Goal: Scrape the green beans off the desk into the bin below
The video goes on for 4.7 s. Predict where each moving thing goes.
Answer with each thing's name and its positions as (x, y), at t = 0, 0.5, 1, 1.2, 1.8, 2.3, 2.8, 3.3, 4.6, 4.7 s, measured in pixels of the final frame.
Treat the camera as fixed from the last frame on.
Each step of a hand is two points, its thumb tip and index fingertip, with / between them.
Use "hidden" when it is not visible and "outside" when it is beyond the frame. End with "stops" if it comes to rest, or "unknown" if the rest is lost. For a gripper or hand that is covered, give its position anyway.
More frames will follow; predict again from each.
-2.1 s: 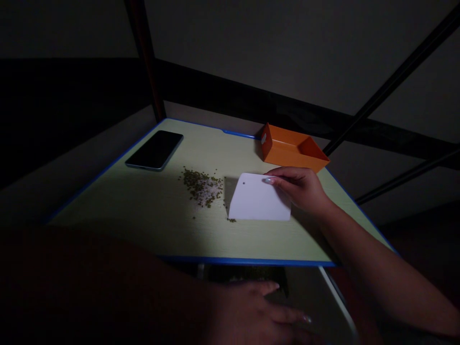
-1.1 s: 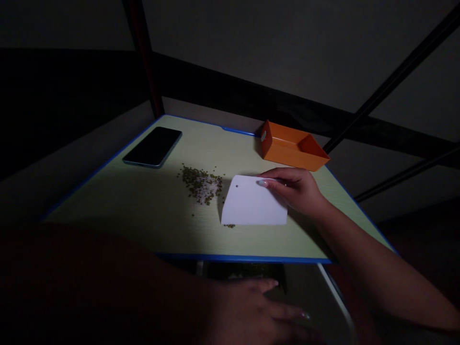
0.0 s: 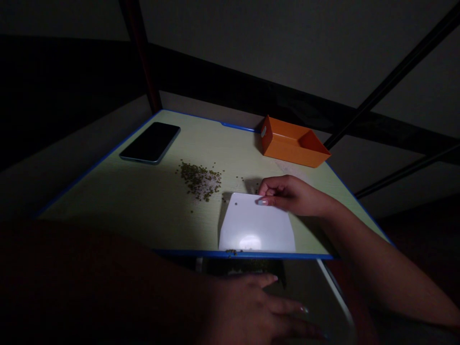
white plastic scraper: (257, 224) (275, 185) (285, 184) (281, 191) (289, 201) (288, 211) (284, 193) (281, 192) (275, 203) (275, 204)
small cluster of green beans: hidden (249, 204) (249, 204) (247, 205) (239, 212) hidden hidden hidden hidden hidden
right hand: (257, 207)/(264, 206) (287, 168)/(289, 172) (293, 172)/(300, 173) (286, 179)/(294, 179) (294, 187)/(302, 184) (293, 200)/(300, 192) (293, 180)/(298, 177) (287, 180)/(292, 178) (280, 189)/(284, 187) (280, 189)/(285, 188)

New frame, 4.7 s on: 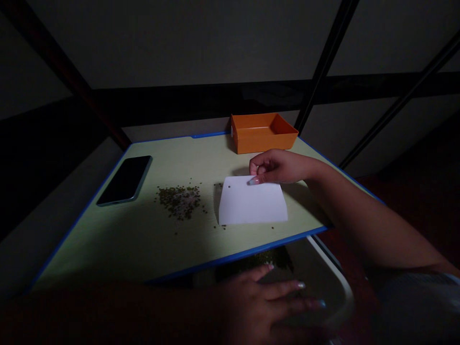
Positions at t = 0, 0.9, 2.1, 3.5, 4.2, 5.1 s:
white plastic scraper: (252, 201) (254, 203) (257, 207) (261, 194) (251, 197) (238, 199)
right hand: (251, 187)/(257, 183) (253, 187)/(259, 184) (255, 192)/(261, 188) (261, 180)/(269, 174) (250, 186)/(260, 180) (237, 182)/(238, 181)

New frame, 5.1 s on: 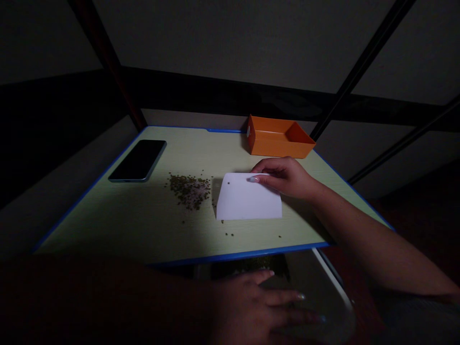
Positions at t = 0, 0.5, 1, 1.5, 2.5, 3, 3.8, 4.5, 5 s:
white plastic scraper: (249, 197) (246, 211) (248, 223) (250, 226) (268, 220) (259, 163) (267, 191) (269, 192) (271, 193)
small cluster of green beans: hidden hidden hidden hidden hidden (256, 204) (255, 210) (255, 214) (255, 214)
right hand: (252, 181)/(251, 180) (246, 192)/(246, 191) (248, 204)/(253, 200) (251, 207)/(255, 202) (268, 201)/(278, 194) (269, 150)/(279, 152) (270, 177)/(280, 174) (272, 179)/(282, 176) (273, 180)/(283, 176)

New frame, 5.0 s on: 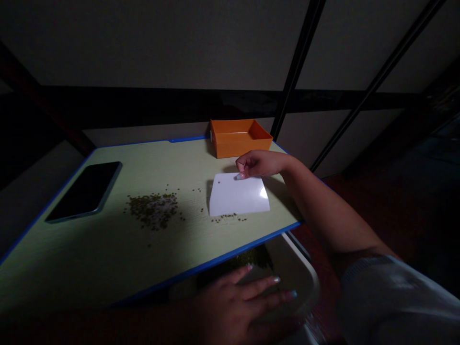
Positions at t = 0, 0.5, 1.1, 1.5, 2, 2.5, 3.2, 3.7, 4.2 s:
white plastic scraper: (239, 195) (240, 199) (243, 203) (250, 207) (251, 213) (252, 215) (258, 216) (249, 220) (244, 205)
small cluster of green beans: (227, 218) (228, 226) (229, 234) (223, 238) (225, 242) (225, 243) (224, 239) hidden hidden
right hand: (238, 182)/(247, 176) (240, 184)/(249, 177) (242, 188)/(252, 180) (248, 192)/(257, 183) (251, 199)/(258, 186) (252, 201)/(258, 187) (255, 204)/(262, 189) (249, 206)/(256, 191) (245, 193)/(254, 182)

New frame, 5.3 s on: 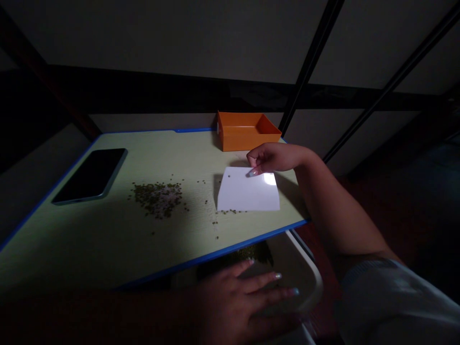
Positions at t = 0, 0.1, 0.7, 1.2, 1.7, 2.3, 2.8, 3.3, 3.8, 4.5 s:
white plastic scraper: (249, 190) (250, 190) (257, 195) (250, 205) (248, 209) (248, 216) (245, 218) (245, 211) (243, 187) (245, 190)
small cluster of green beans: (228, 212) (228, 216) (229, 221) (233, 231) (234, 235) (237, 243) (237, 245) (232, 229) (227, 215) (229, 216)
right hand: (250, 178)/(260, 171) (252, 178)/(261, 170) (258, 183)/(268, 173) (252, 194)/(262, 181) (248, 196)/(258, 184) (247, 201)/(256, 189) (244, 201)/(252, 191) (244, 196)/(253, 186) (245, 175)/(254, 170) (246, 178)/(255, 171)

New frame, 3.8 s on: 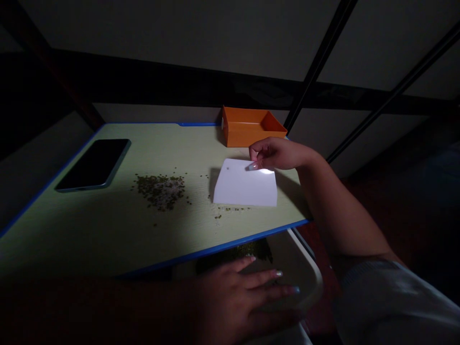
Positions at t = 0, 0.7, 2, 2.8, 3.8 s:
white plastic scraper: (246, 183) (248, 186) (250, 196) (263, 198) (267, 189)
small cluster of green beans: (229, 210) (231, 211) (231, 223) (231, 228) (231, 229)
right hand: (249, 171)/(258, 166) (250, 174)/(259, 168) (252, 182)/(263, 174) (263, 182)/(273, 173) (267, 174)/(277, 166)

